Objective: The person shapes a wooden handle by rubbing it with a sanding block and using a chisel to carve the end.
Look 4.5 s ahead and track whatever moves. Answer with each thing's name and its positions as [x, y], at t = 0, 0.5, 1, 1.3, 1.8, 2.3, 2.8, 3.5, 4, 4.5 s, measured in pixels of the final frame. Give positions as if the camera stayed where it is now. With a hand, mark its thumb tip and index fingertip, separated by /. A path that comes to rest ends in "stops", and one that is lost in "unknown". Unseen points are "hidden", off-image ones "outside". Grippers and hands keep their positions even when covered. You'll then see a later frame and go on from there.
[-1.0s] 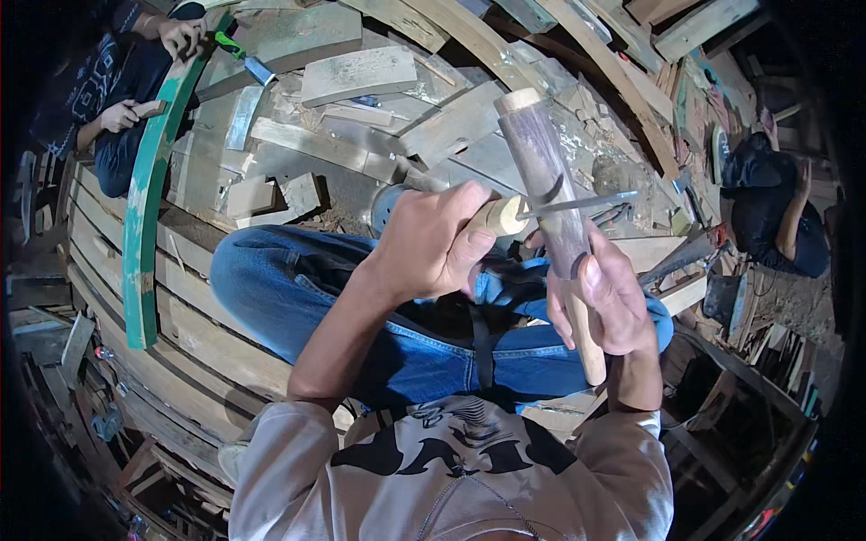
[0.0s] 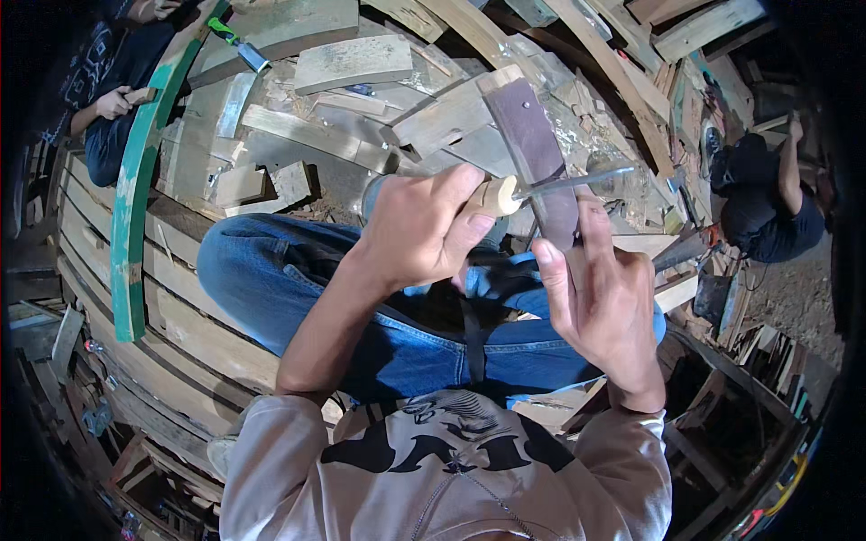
wooden sanding block with purple sandpaper: [552, 200] [566, 197] [572, 213] [541, 215] [523, 214] [524, 202] [522, 211] [509, 219] stops
wooden-handled chisel: [492, 197] [510, 218] [486, 189] [479, 194] [477, 209] [484, 208] [484, 220] [471, 232] [464, 196] [469, 202]
left hand: [492, 212]/[477, 187] [520, 246]/[495, 194] [513, 223]/[491, 188] [507, 211]/[491, 183] [484, 206]/[476, 191] [479, 201]/[489, 181] [491, 215]/[496, 208] [492, 254]/[495, 252] [497, 207]/[488, 203] [488, 211]/[491, 202]
right hand: [548, 248]/[578, 187] [556, 240]/[587, 178] [563, 255]/[584, 194] [544, 259]/[571, 169] [529, 265]/[551, 178] [527, 259]/[539, 179] [524, 267]/[535, 188] [540, 281]/[530, 210] [527, 262]/[527, 188] [521, 269]/[522, 195]

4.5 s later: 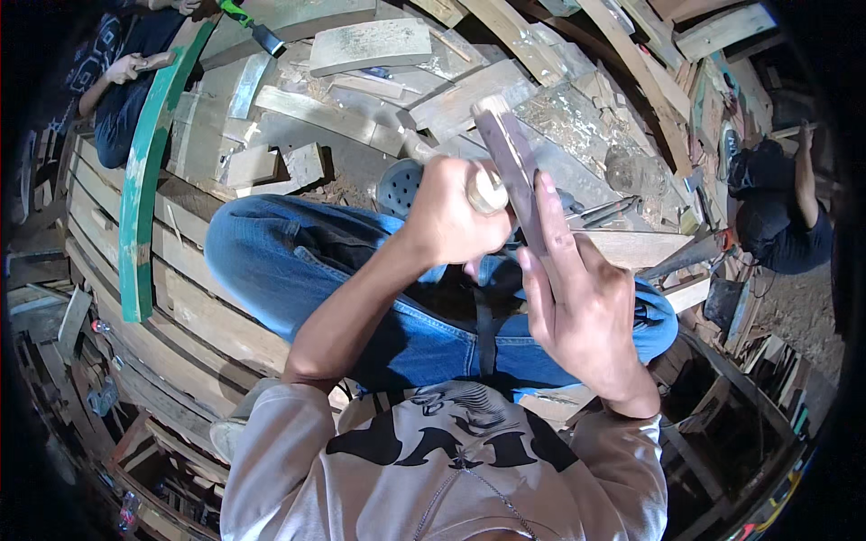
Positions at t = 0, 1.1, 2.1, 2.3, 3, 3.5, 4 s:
wooden sanding block with purple sandpaper: [528, 206] [532, 205] [560, 178] [548, 173] [559, 181] stops
wooden-handled chisel: [487, 189] [493, 191] [467, 137] [458, 166] [513, 126] [494, 102] [485, 100]
left hand: [507, 199]/[510, 190] [524, 214]/[525, 205] [473, 121]/[492, 139] [449, 92]/[476, 108] [423, 87]/[436, 98] [425, 93]/[440, 108] [424, 96]/[443, 110]
right hand: [539, 261]/[545, 184] [540, 263]/[551, 179] [553, 191]/[570, 180] [537, 183]/[557, 166] [510, 177]/[524, 168] [494, 158]/[508, 152] [488, 147]/[502, 145]

